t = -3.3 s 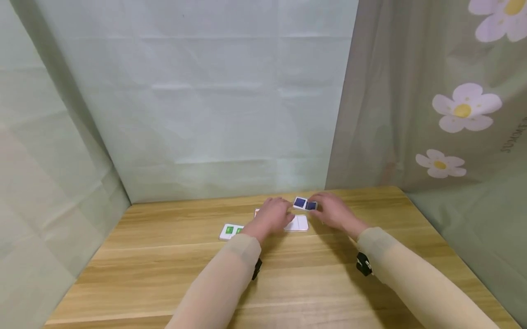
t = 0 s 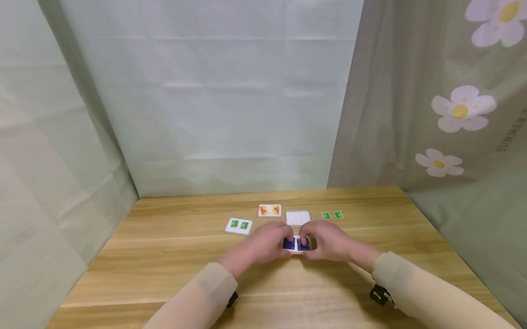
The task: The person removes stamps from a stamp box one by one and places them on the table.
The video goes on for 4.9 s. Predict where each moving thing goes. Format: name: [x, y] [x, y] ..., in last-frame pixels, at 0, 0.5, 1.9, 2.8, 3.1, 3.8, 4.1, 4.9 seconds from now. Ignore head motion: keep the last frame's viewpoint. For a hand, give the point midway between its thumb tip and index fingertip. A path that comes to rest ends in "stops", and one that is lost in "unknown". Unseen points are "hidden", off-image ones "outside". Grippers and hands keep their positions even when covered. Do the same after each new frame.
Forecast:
clear plastic lid: hidden [295, 256] [295, 258] [295, 257] [292, 257] [276, 240] [272, 237] [272, 232]

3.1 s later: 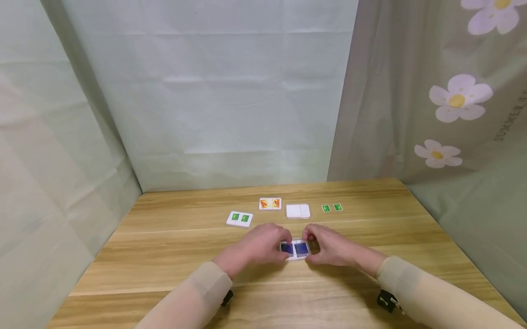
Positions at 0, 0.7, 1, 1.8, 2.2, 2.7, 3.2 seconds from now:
clear plastic lid: [291, 248] [276, 232] [271, 229] [272, 224] stops
left hand: [280, 252] [262, 234] [259, 231] [265, 234] [274, 245] [275, 251] [276, 254]

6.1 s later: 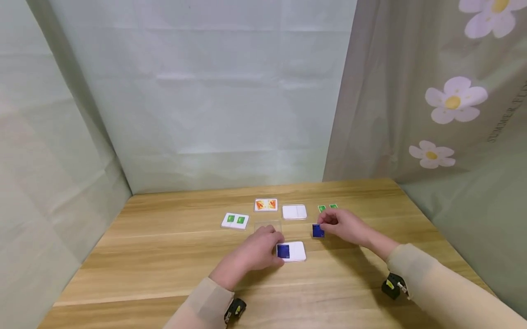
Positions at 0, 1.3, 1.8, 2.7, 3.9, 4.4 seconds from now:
dark blue stamp: [318, 230] [326, 221] stops
right hand: [311, 228] [318, 218] [308, 223] [281, 245] stops

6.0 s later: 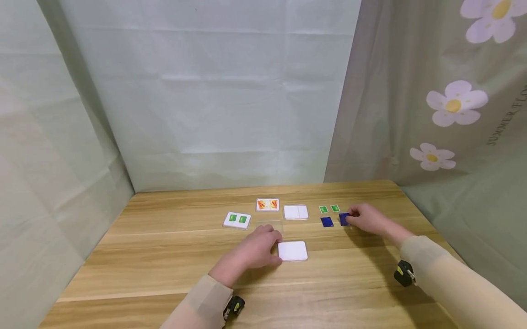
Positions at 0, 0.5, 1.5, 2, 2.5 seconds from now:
right hand: [340, 221] [336, 221] [334, 218] [335, 216] [320, 221]

